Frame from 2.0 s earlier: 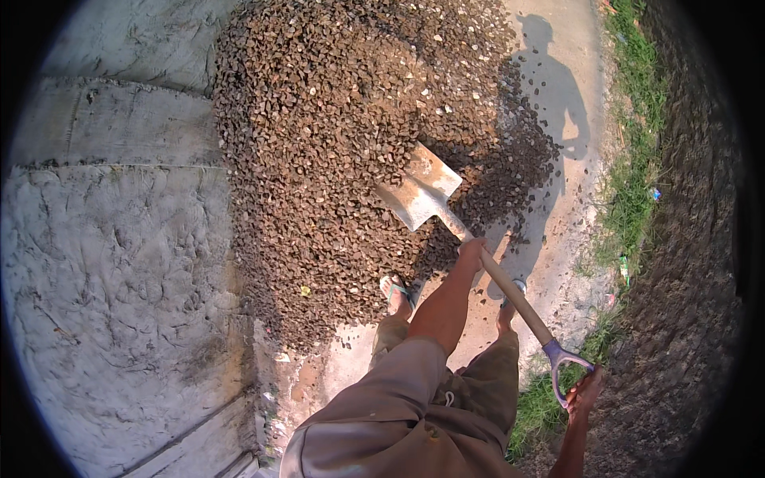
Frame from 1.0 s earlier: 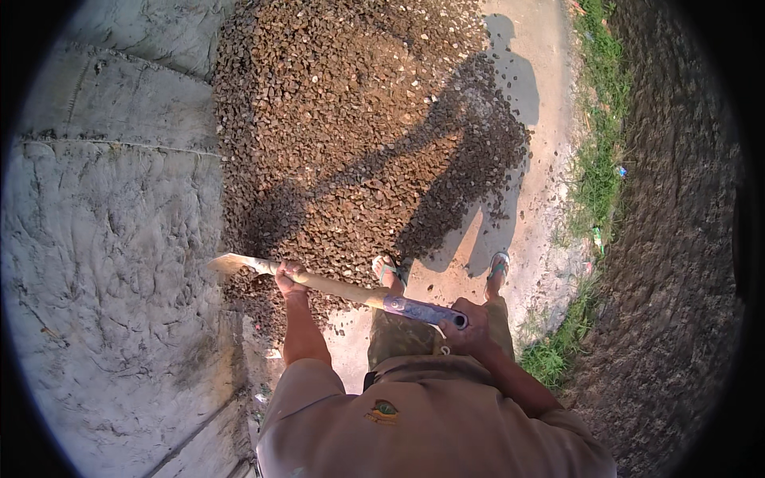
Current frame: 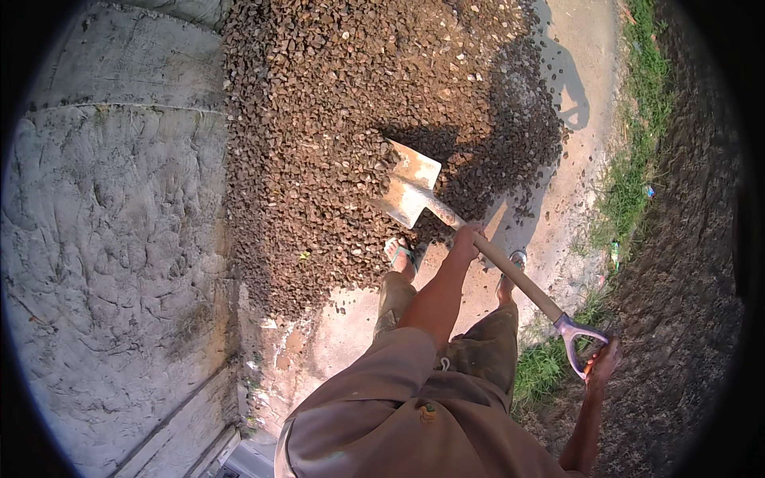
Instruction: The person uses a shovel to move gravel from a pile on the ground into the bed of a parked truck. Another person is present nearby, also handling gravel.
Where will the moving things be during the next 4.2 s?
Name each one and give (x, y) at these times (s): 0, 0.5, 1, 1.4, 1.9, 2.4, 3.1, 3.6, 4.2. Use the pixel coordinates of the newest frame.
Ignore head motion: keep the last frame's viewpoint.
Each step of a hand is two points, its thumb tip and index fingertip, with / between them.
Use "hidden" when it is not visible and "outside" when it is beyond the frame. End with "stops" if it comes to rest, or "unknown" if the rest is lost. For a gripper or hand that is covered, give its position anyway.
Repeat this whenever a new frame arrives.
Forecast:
shovel with wooden shaft and purple handle: (485, 246) (428, 271) (355, 290) (543, 310) (520, 280) (466, 277) (347, 292) (554, 303) (533, 292)
left hand: (477, 223)/(476, 226) (400, 226)/(401, 228) (313, 244)/(312, 254) (541, 287)/(537, 289) (517, 258)/(517, 260) (461, 252)/(461, 252) (293, 253)/(294, 258) (554, 287)/(551, 291) (529, 269)/(525, 268)
right hand: (618, 334)/(606, 348) (564, 353)/(555, 365) (508, 341)/(508, 346) (619, 407)/(607, 416) (616, 377)/(605, 388) (603, 362)/(592, 373) (457, 359)/(470, 351) (637, 382)/(627, 394) (615, 375)/(605, 385)

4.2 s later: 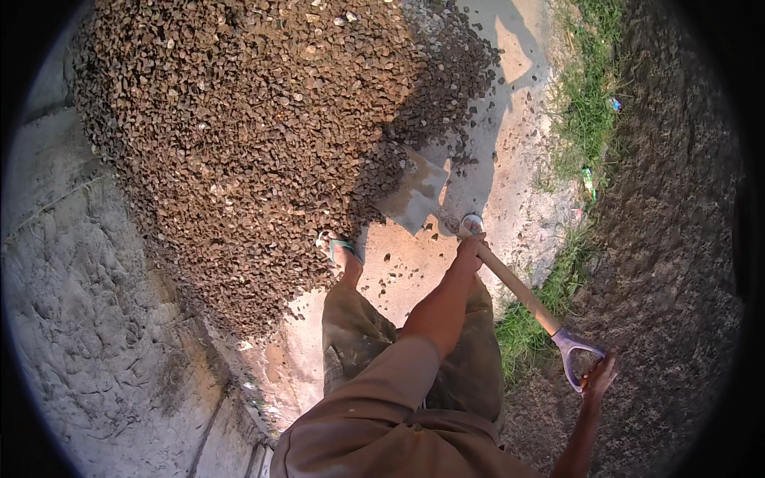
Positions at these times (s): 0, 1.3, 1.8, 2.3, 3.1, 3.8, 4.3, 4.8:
shovel with wooden shaft and purple handle: (494, 263) (444, 300) (462, 278) (393, 312) (443, 271) (518, 153) (349, 193) (281, 243)
left hand: (484, 232)/(479, 231) (415, 259)/(415, 265) (450, 248)/(449, 250) (365, 270)/(366, 272) (376, 228)/(380, 237) (492, 126)/(489, 129) (285, 156)/(284, 169) (207, 221)/(213, 231)
right hand: (615, 351)/(604, 364) (578, 356)/(570, 363) (582, 342)/(573, 356) (544, 368)/(537, 378) (624, 273)/(619, 289) (685, 244)/(675, 258) (603, 237)/(602, 252) (567, 205)/(564, 216)

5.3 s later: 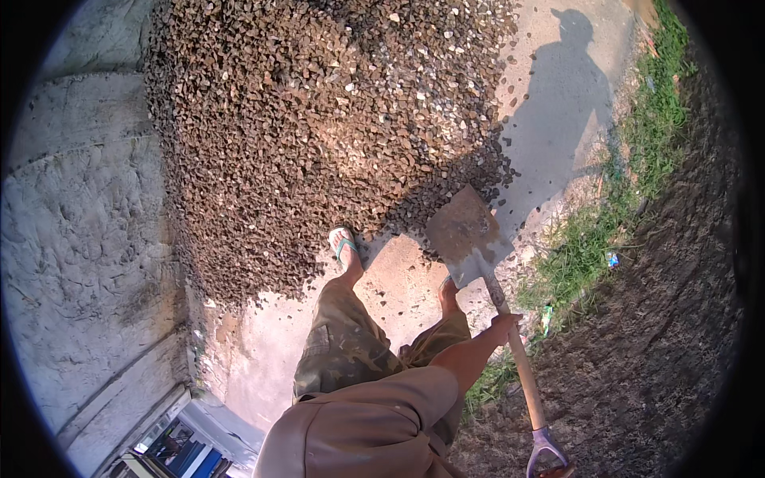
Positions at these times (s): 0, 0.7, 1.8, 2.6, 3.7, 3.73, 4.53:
shovel with wooden shaft and purple handle: (512, 331) (370, 242) (479, 336) (466, 300) (287, 246) (308, 248) (467, 160)
left hand: (521, 314)/(514, 316) (366, 205)/(369, 209) (483, 311)/(482, 314) (468, 270)/(467, 271) (275, 206)/(275, 213) (303, 211)/(304, 216) (455, 129)/(450, 130)
right hand: (574, 459)/(565, 457) (503, 369)/(522, 360) (549, 458)/(536, 464) (552, 421)/(536, 430) (478, 333)/(471, 347) (509, 346)/(499, 359) (657, 301)/(640, 320)

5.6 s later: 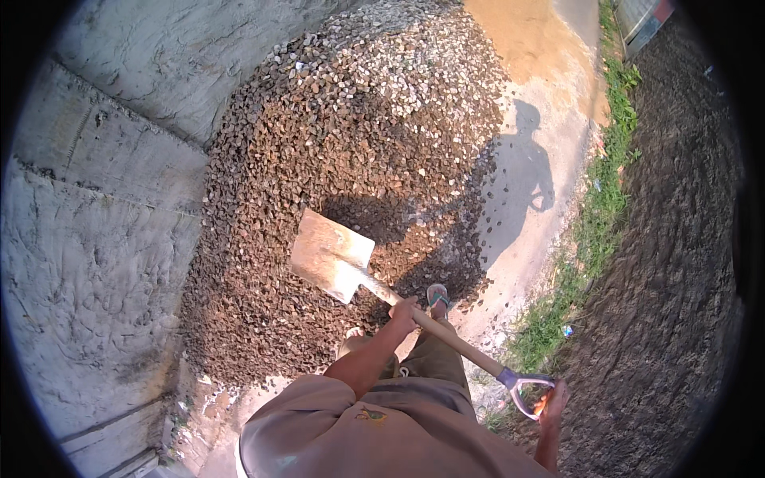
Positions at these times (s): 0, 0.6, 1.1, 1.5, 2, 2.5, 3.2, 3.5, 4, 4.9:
shovel with wooden shaft and purple handle: (421, 318) (487, 251) (434, 270) (315, 333) (300, 367) (499, 383) (458, 322) (416, 336) (298, 362) (473, 430)
left hand: (412, 297)/(411, 300) (474, 231)/(472, 233) (410, 241)/(412, 239) (273, 272)/(272, 278) (247, 323)/(252, 328) (499, 366)/(495, 369) (446, 294)/(443, 298) (412, 311)/(410, 315) (277, 325)/(276, 328) (478, 420)/(475, 422)
right hand: (559, 378)/(549, 389) (602, 310)/(593, 323) (566, 342)/(556, 355) (396, 408)/(410, 408) (408, 410)/(413, 409) (555, 464)/(551, 465) (558, 380)/(548, 392) (522, 401)/(511, 411) (388, 416)/(394, 422) outside

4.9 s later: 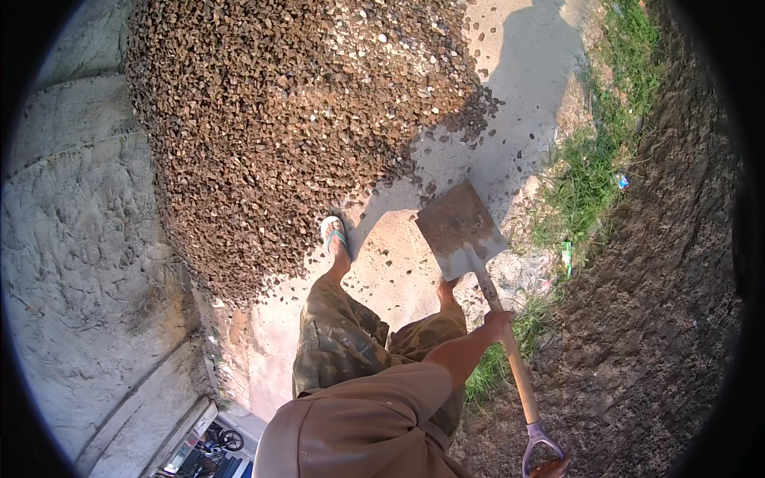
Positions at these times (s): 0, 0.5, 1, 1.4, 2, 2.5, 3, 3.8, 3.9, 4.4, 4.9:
shovel with wooden shaft and purple handle: (503, 325) (466, 255) (356, 276) (229, 261) (364, 222) (552, 254) (542, 174) (302, 198) (240, 205) (236, 184) (558, 226)
left hand: (511, 308)/(506, 312) (461, 226)/(459, 228) (350, 234)/(349, 235) (226, 228)/(227, 235) (329, 186)/(330, 196) (556, 233)/(553, 235) (530, 151)/(527, 155) (300, 179)/(305, 177) (243, 188)/(248, 183) (228, 169)/(233, 164) (555, 206)/(552, 211)
right hand: (570, 449)/(558, 453) (587, 363)/(569, 378) (485, 379)/(474, 386) (271, 310)/(297, 313) (571, 290)/(562, 306) (635, 381)/(624, 385) (660, 265)/(649, 281) (488, 259)/(485, 287) (363, 232)/(370, 258) (446, 186)/(447, 214) (670, 338)/(666, 348)

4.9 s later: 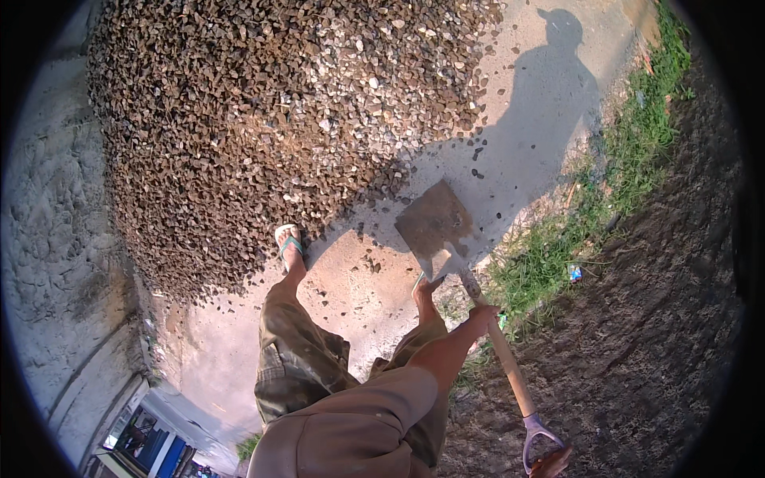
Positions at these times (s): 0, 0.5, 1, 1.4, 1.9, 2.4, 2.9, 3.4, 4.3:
shovel with wooden shaft and purple handle: (493, 327) (425, 316) (233, 301) (143, 332) (401, 390) (379, 335) (280, 347) (162, 390) (391, 346)
left hand: (496, 307)/(492, 310) (429, 275)/(429, 274) (235, 228)/(233, 236) (120, 259)/(122, 267) (406, 355)/(403, 356) (383, 297)/(381, 299) (274, 283)/(273, 286) (120, 307)/(127, 321) (320, 215)/(322, 231)
right hand: (562, 445)/(558, 450) (535, 447)/(517, 456) (352, 454)/(355, 457) (242, 448)/(255, 442) outside (454, 444)/(441, 449) (377, 462)/(372, 464) outside (575, 441)/(563, 445)

